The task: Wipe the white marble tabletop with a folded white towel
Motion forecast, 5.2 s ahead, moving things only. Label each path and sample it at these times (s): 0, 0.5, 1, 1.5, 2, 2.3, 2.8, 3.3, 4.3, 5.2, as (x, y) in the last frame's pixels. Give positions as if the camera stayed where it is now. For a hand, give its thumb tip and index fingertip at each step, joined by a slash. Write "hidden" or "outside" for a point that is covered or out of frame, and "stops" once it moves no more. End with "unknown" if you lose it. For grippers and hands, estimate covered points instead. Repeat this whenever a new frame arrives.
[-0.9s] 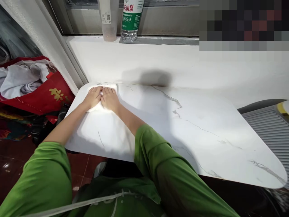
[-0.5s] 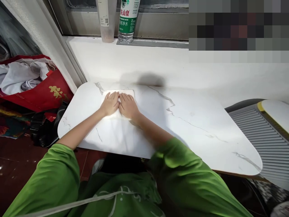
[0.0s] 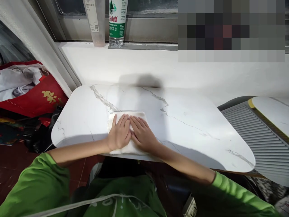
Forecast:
folded white towel: (129, 132) (135, 98) (145, 117) (161, 115) (159, 101) (174, 119) (210, 128) (191, 97) (182, 140) (162, 98)
left hand: (130, 129)/(131, 120) (134, 95)/(137, 92) (145, 113)/(146, 106) (162, 111)/(163, 104) (158, 96)/(160, 93) (176, 113)/(175, 106) (214, 126)/(214, 118) (195, 92)/(195, 88) (186, 137)/(185, 126) (161, 94)/(163, 90)
right hand: (131, 132)/(128, 120) (138, 97)/(135, 91) (148, 116)/(144, 107) (166, 114)/(160, 105) (163, 99)/(157, 92) (180, 116)/(173, 106) (220, 130)/(211, 117) (199, 95)/(192, 88) (189, 140)/(185, 125) (166, 96)/(161, 90)

